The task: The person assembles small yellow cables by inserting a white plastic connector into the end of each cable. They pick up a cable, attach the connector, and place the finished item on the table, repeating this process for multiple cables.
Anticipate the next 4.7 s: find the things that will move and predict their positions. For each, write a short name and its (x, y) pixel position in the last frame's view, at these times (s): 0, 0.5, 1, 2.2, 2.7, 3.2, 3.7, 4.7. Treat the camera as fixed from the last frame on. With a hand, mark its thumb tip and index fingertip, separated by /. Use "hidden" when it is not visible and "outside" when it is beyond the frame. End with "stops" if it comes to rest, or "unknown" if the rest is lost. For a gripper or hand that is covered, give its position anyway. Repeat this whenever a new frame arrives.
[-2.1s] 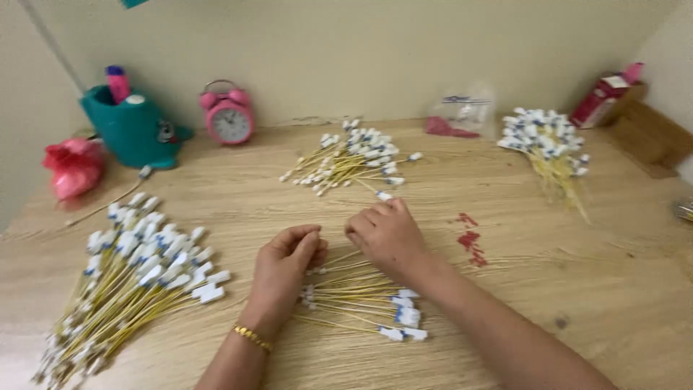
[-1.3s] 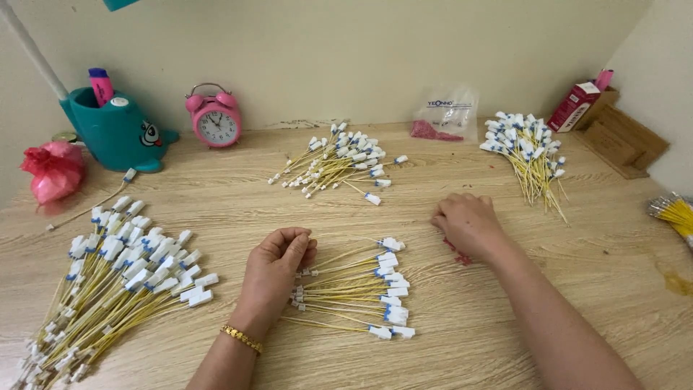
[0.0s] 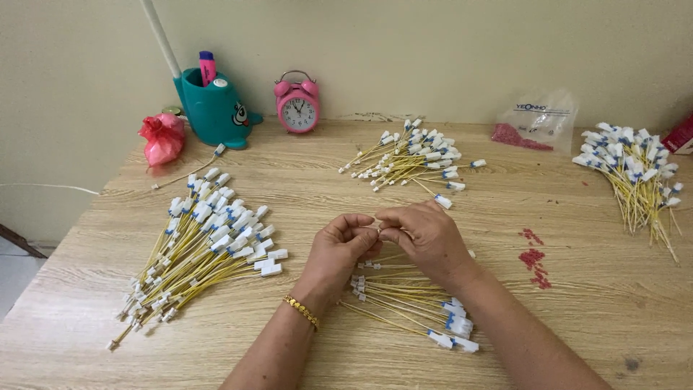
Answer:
yellow cable with white connectors: (379, 225) (380, 234) (378, 234) (378, 232) (378, 233) (379, 236) (382, 237) (415, 254)
left hand: (377, 233)/(373, 221) (375, 234)/(368, 217) (375, 235)/(368, 216) (374, 234)/(368, 215) (372, 234)/(367, 215) (376, 237)/(372, 218) (377, 238)/(374, 217) (377, 232)/(385, 233)
right hand: (380, 230)/(376, 215) (383, 231)/(378, 231) (379, 232)/(376, 231) (383, 231)/(378, 227) (383, 231)/(379, 228) (388, 238)/(382, 235) (391, 242)/(384, 238) (420, 172)/(418, 173)

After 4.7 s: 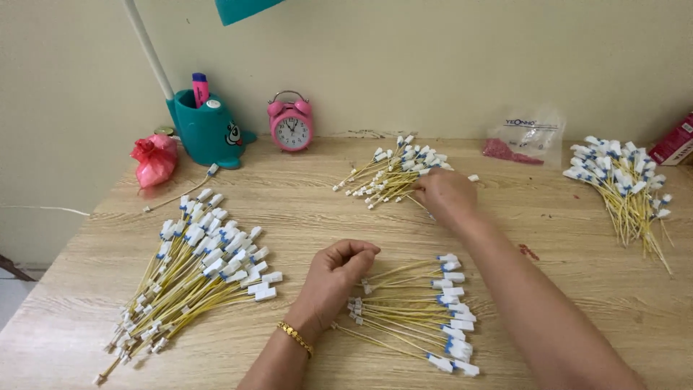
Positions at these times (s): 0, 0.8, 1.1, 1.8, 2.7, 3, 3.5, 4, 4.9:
yellow cable with white connectors: hidden hidden (416, 182) (424, 201) (418, 246) (412, 251) (420, 261) (420, 261) (389, 250)
yellow cable with white connectors: (420, 204) (419, 206) (424, 222) stops
small bundle of yellow cables: (414, 314) (414, 314) (414, 314) (418, 318) (415, 338) stops
left hand: (372, 254)/(380, 255) (368, 256)/(370, 245) (368, 252)/(371, 245) (413, 306)/(402, 267) (372, 258)/(355, 235) (365, 254)/(368, 248) (366, 259)/(369, 252) (370, 260)/(374, 256) (373, 257)/(378, 254)
right hand: (414, 190)/(412, 190) (420, 209)/(420, 206) (415, 180)/(413, 181) (448, 202)/(441, 221) (438, 244)/(433, 242) (431, 249)/(426, 249) (525, 255)/(522, 259) (517, 250)/(516, 251) (401, 252)/(393, 244)

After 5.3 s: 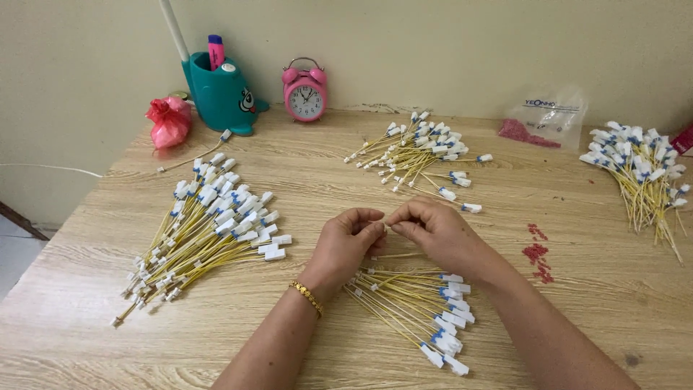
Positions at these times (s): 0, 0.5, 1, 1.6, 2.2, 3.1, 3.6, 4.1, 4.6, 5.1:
yellow cable with white connectors: (390, 224) (390, 227) (390, 231) (388, 229) (391, 230) (419, 253) hidden hidden hidden hidden
small bundle of yellow cables: (418, 303) (418, 303) (418, 303) (418, 303) (418, 303) (418, 303) (421, 306) (428, 291) (196, 197) hidden
left hand: (381, 226)/(380, 217) (382, 227)/(379, 211) (383, 229)/(378, 212) (382, 228)/(379, 209) (384, 231)/(382, 210) (374, 246)/(382, 238) (396, 334)/(402, 264) (400, 293)/(396, 288) (179, 209)/(186, 203) (240, 212)/(242, 193)
right hand: (396, 224)/(389, 222) (397, 230)/(389, 223) (393, 234)/(384, 216) (392, 232)/(386, 206) (396, 235)/(388, 217) (432, 235)/(426, 229) (461, 252)/(444, 242) (458, 255)/(451, 246) (460, 252)/(452, 239) (467, 227)/(458, 217)

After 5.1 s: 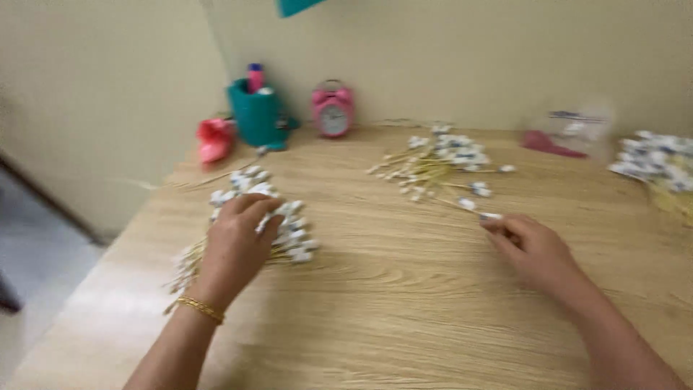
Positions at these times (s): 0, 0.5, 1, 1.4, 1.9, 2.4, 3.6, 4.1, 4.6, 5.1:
loose handful of yellow cables: (446, 163) (446, 163) (432, 160) (430, 158) (440, 215) stops
yellow cable with white connectors: hidden hidden hidden hidden hidden (434, 212) (462, 265) stops
left hand: (278, 217)/(280, 201) (412, 240)/(416, 228) (417, 242)/(421, 233) (418, 243)/(422, 234) (403, 242)/(416, 233) (405, 242)/(415, 230) (408, 253)/(415, 253) (408, 255)/(415, 254) (409, 260)/(414, 253) (409, 261)/(415, 254)
right hand: (492, 235)/(482, 226) (469, 180)/(458, 169) (435, 164)/(434, 164) (437, 157)/(446, 170) (456, 197)/(456, 197) (445, 212)/(448, 214) (572, 238)/(552, 220) (572, 262)/(541, 253) (531, 263)/(519, 259) (531, 259)/(520, 257)

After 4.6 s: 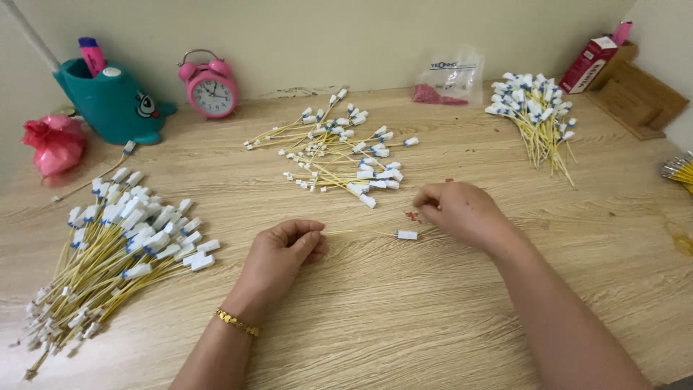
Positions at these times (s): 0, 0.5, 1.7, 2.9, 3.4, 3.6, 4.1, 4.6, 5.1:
yellow cable with white connectors: (370, 232) (369, 234) (357, 235) (322, 235) stops
left hand: (316, 237)/(322, 229) (317, 237)/(322, 229) (320, 237)/(326, 229) (324, 232)/(318, 217) stops
right hand: (427, 211)/(417, 210) (426, 208)/(418, 208) (388, 216)/(390, 212) (324, 236)/(321, 230) (325, 238)/(322, 234) (323, 238)/(318, 234) (330, 241)/(324, 232) (330, 237)/(322, 231) (326, 234)/(321, 229)

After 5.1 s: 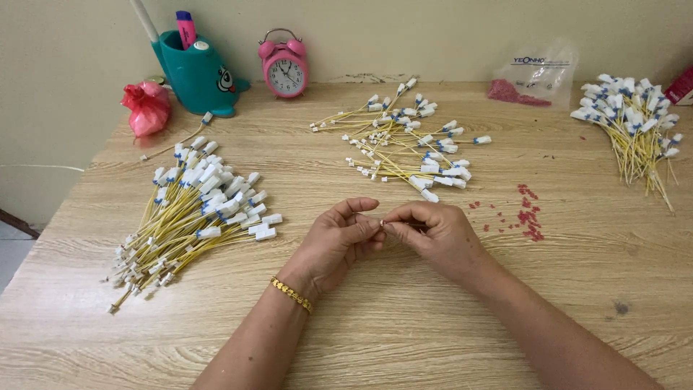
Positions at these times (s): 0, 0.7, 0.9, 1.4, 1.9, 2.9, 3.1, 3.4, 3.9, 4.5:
yellow cable with white connectors: (384, 223) (388, 227) (388, 227) (426, 236) (417, 243) stops
yellow cable with white connectors: hidden hidden hidden hidden (420, 139) (412, 205) (412, 207) (415, 205) (421, 209) (421, 219)
left hand: (379, 222)/(376, 205) (383, 226)/(379, 204) (385, 227)/(383, 206) (374, 235)/(380, 224) (374, 222)/(381, 221) (374, 214)/(375, 206) stops
right hand: (387, 224)/(383, 218) (392, 232)/(383, 225) (388, 236)/(380, 228) (421, 176)/(422, 169) (441, 133)/(444, 147) (428, 210)/(422, 213) (427, 213)/(422, 212) (446, 236)/(450, 223) (491, 214)/(484, 209) (506, 227)/(493, 233)

